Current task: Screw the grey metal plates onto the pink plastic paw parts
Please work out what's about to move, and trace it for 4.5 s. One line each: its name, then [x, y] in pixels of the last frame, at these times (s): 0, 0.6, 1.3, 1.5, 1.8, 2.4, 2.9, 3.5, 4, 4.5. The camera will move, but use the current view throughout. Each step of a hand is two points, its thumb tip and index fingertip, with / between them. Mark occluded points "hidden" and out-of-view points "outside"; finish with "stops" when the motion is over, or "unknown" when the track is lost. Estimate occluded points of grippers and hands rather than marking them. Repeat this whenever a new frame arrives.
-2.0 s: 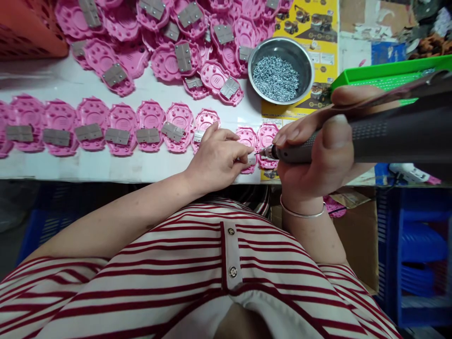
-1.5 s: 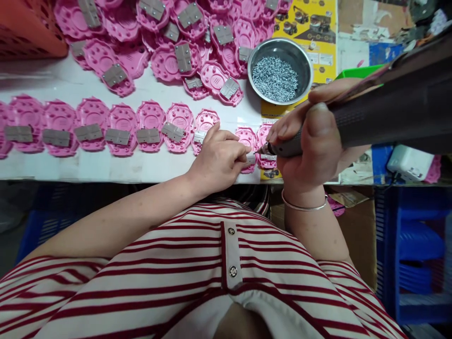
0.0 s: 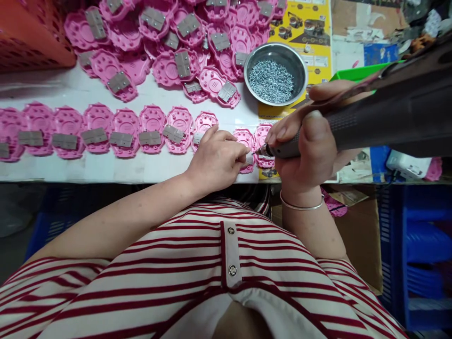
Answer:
dark grey electric screwdriver: [367, 120] [368, 101] hidden hidden hidden hidden [371, 161] [363, 134] [358, 120] [432, 165]
left hand: [241, 158]/[242, 165] [240, 157]/[240, 162] [252, 169]/[244, 168] [251, 170]/[244, 170] [251, 168]/[246, 170] [251, 172]/[251, 167] [246, 172]/[249, 149] [246, 170]/[248, 151] [246, 168]/[247, 155] [247, 171]/[247, 154]
right hand: [304, 123]/[310, 91] [279, 126]/[278, 96] unknown

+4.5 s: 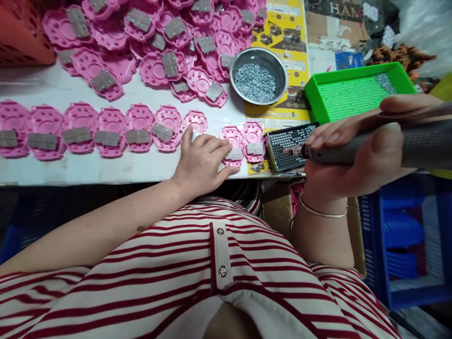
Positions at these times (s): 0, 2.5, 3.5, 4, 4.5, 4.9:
dark grey electric screwdriver: [381, 143] [352, 183] hidden hidden hidden [297, 143]
left hand: [237, 166]/[236, 150] [246, 168]/[244, 171] [234, 161]/[230, 164] stops

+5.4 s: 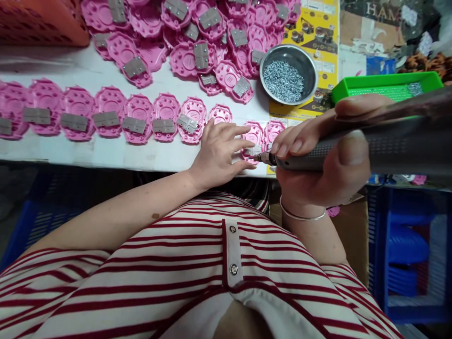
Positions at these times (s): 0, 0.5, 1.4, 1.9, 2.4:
dark grey electric screwdriver: [364, 143] [363, 137] hidden hidden [372, 116]
right hand: [335, 145]/[347, 108] [357, 114]/[357, 92] unknown

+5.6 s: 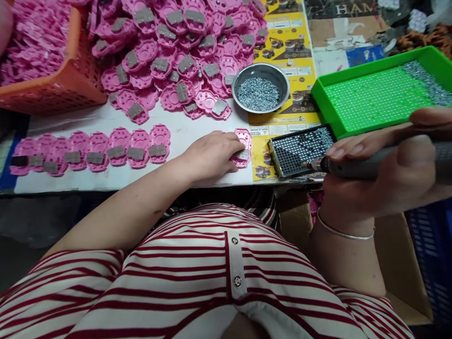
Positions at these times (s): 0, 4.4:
pink paw part with grey plate: [240, 148] [256, 158]
left hand: [237, 161]/[242, 153] [261, 166]/[260, 158]

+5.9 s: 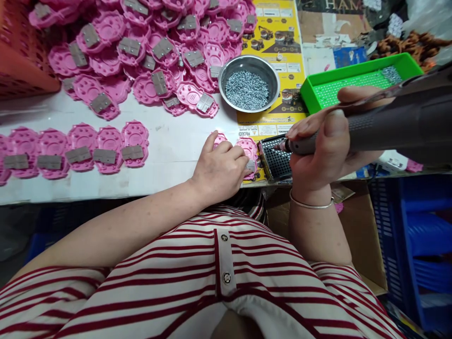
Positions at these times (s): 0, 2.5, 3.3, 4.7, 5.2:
dark grey electric screwdriver: [378, 127] [351, 151] [383, 122] hidden [341, 147]
left hand: [249, 165]/[245, 162] [246, 172]/[247, 162] stops
right hand: [327, 117]/[341, 92] [281, 165]/[285, 116] [324, 121]/[332, 90] unknown

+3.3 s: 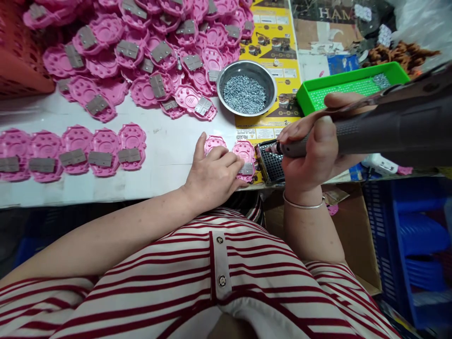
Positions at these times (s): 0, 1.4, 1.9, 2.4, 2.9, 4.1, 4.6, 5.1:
dark grey electric screwdriver: [374, 129] hidden [335, 152] [352, 143] [370, 133] [334, 178] [326, 161] [318, 148]

